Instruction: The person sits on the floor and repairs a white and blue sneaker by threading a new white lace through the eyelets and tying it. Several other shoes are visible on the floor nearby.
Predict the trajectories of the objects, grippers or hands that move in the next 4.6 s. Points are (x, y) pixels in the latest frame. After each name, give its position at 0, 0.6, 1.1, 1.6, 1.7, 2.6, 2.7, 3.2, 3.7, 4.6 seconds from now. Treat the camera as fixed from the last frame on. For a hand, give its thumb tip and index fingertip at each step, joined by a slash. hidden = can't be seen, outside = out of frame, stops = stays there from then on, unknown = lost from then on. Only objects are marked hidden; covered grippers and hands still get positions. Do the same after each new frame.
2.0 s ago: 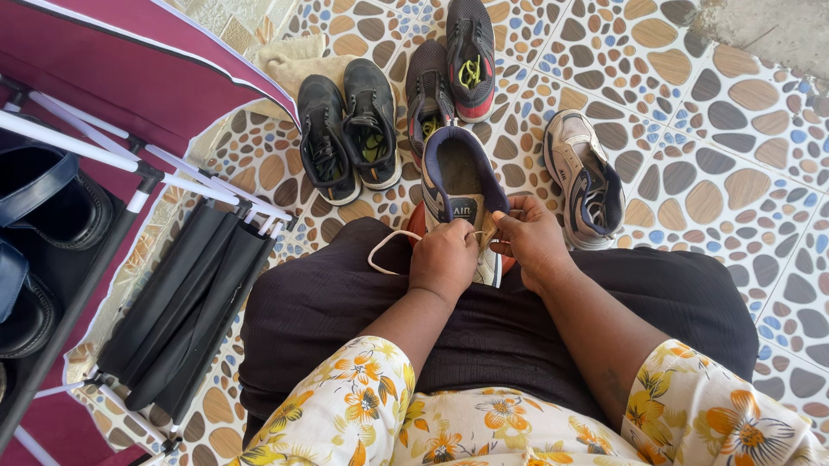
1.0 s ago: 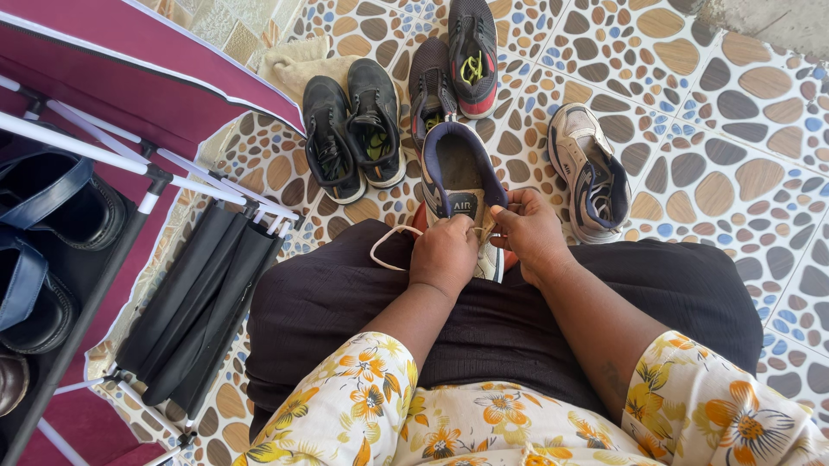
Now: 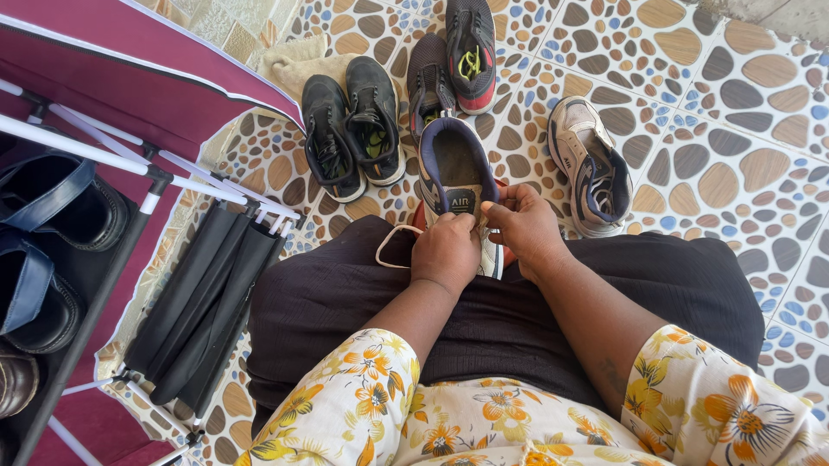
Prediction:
white shoelace: (396, 232) (469, 226) (469, 226) (469, 225) (465, 225) (473, 224) (471, 224) (464, 223) (475, 223) (474, 224)
right hand: (485, 203)/(491, 199) (486, 225)/(479, 217) (485, 223)/(476, 219) (474, 231)/(471, 208) (472, 228)/(467, 216) (476, 211)/(486, 222) (475, 210)/(486, 230) (472, 228)/(464, 215) (477, 216)/(479, 215) (479, 213)/(485, 219)

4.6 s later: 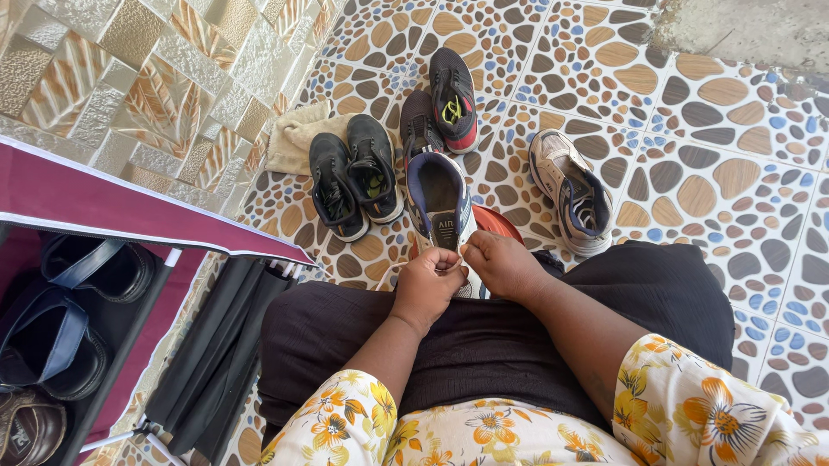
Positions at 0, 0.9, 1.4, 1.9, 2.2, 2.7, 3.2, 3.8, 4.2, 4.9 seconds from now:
white shoelace: (461, 260) (462, 258) (465, 251) (393, 273) (394, 273) (393, 269) (389, 269) (391, 270) (393, 271) (465, 262)
left hand: (466, 266)/(463, 259) (464, 264)/(463, 264) (459, 256)/(458, 259) (450, 242)/(448, 243) (455, 243)/(454, 244) (467, 256)/(462, 258) stops
right hand: (464, 250)/(472, 254) (468, 252)/(477, 261) (470, 237)/(487, 240) (466, 260)/(491, 234) (466, 262)/(489, 242) (473, 260)/(482, 243) (471, 265)/(480, 244) (474, 265)/(480, 244) (473, 266)/(480, 245) (473, 261)/(474, 248)

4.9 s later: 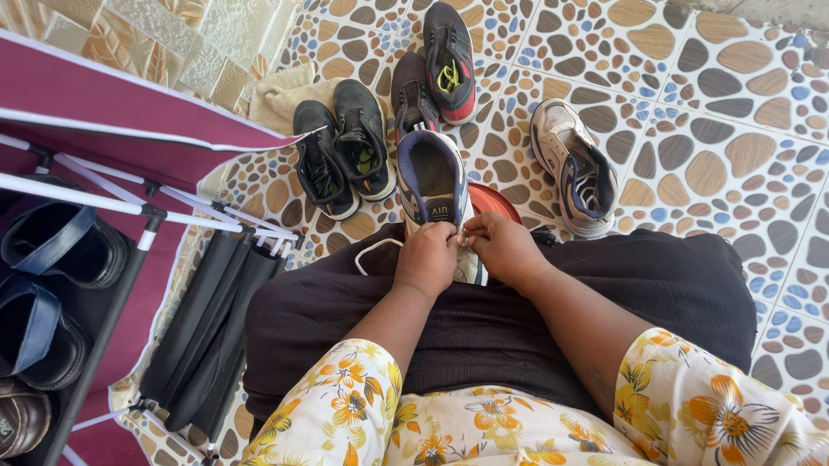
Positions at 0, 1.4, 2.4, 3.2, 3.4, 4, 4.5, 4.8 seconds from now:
white and blue sneaker: (437, 202) (445, 182) (447, 170) (437, 164) (434, 171) (432, 172) (435, 170) (439, 171)
white shoelace: (459, 241) (462, 242) (487, 222) (512, 228) (515, 234) (462, 206) (486, 206) (488, 212)
left hand: (460, 235)/(456, 232) (454, 215)/(466, 224) (481, 215)/(496, 186) (482, 241)/(483, 206) (499, 249)/(500, 242) (489, 219)/(486, 221) (488, 218)/(485, 200) (489, 218)/(495, 211)
right hand: (467, 240)/(469, 227) (469, 249)/(466, 237) (489, 242)/(486, 239) (519, 184)/(496, 199) (509, 180)/(485, 204) (492, 201)/(489, 191) (496, 209)/(498, 213) (495, 224)/(497, 197)

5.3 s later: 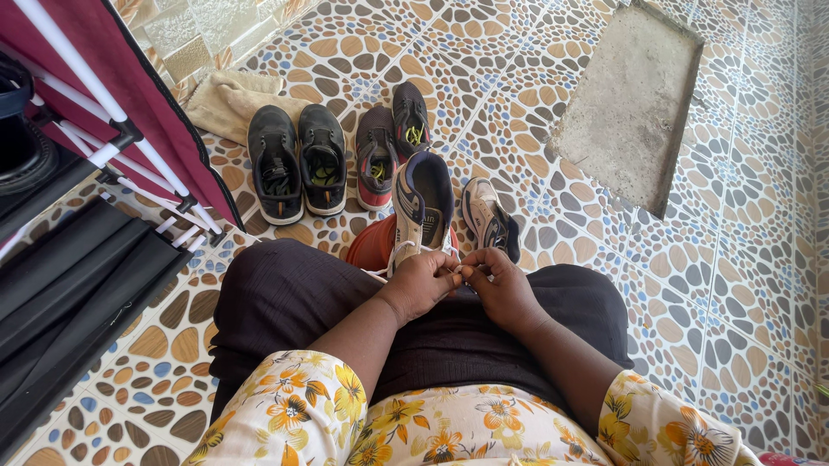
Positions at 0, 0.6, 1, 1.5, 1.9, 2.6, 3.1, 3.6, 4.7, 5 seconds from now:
white shoelace: (457, 268) (458, 268) (426, 253) (451, 269) (450, 276) (452, 266) (454, 270) (453, 269) (449, 268) (433, 257)
right hand: (465, 272)/(468, 265) (464, 286)/(461, 251) (461, 286)/(454, 268) (470, 272)/(471, 271) (468, 272)/(469, 275) (469, 267)/(473, 287) (466, 269)/(470, 292) (457, 286)/(454, 268) (463, 271)/(465, 286) (465, 268)/(470, 286)

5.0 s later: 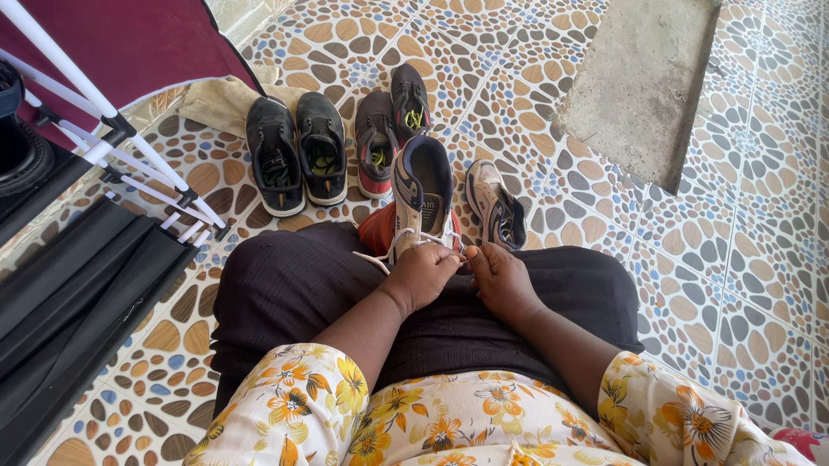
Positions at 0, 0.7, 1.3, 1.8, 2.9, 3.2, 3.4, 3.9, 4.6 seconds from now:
white and blue sneaker: (422, 202) (422, 201) (430, 207) (425, 224) (416, 230) stops
white shoelace: (437, 241) (436, 241) (430, 247) (437, 266) (346, 285) (346, 285) (347, 288) (422, 275) (426, 272)
left hand: (460, 259)/(459, 258) (466, 272)/(459, 267) (453, 266)/(450, 263) (438, 260)/(435, 261) (429, 265)/(424, 270) (432, 265)/(425, 271) (431, 265)/(425, 271) (423, 267)/(419, 269) (418, 272)/(404, 230)
right hand: (470, 250)/(475, 269) (465, 253)/(473, 271) (449, 254)/(459, 263) (452, 255)/(451, 271) (432, 274)/(431, 272) (431, 274)/(431, 273) (428, 275)/(429, 273) (423, 282)/(427, 275) (430, 276)/(430, 266)

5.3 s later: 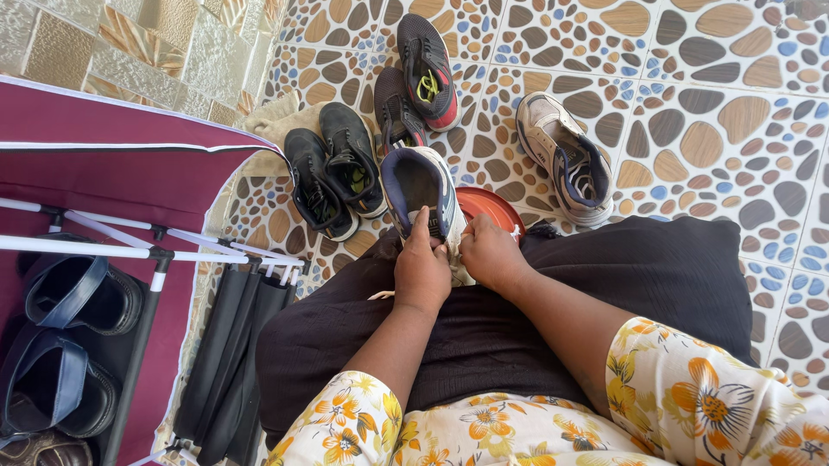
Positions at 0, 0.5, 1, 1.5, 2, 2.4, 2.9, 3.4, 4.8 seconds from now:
white shoelace: (460, 242) (456, 248) (497, 229) (456, 250) (455, 243) stops
left hand: (444, 250)/(421, 206) (441, 248)/(417, 205) (450, 254)/(434, 207) (449, 252)/(436, 208) (446, 234)/(439, 242) (442, 233)/(437, 238) (445, 236)/(440, 241) stops

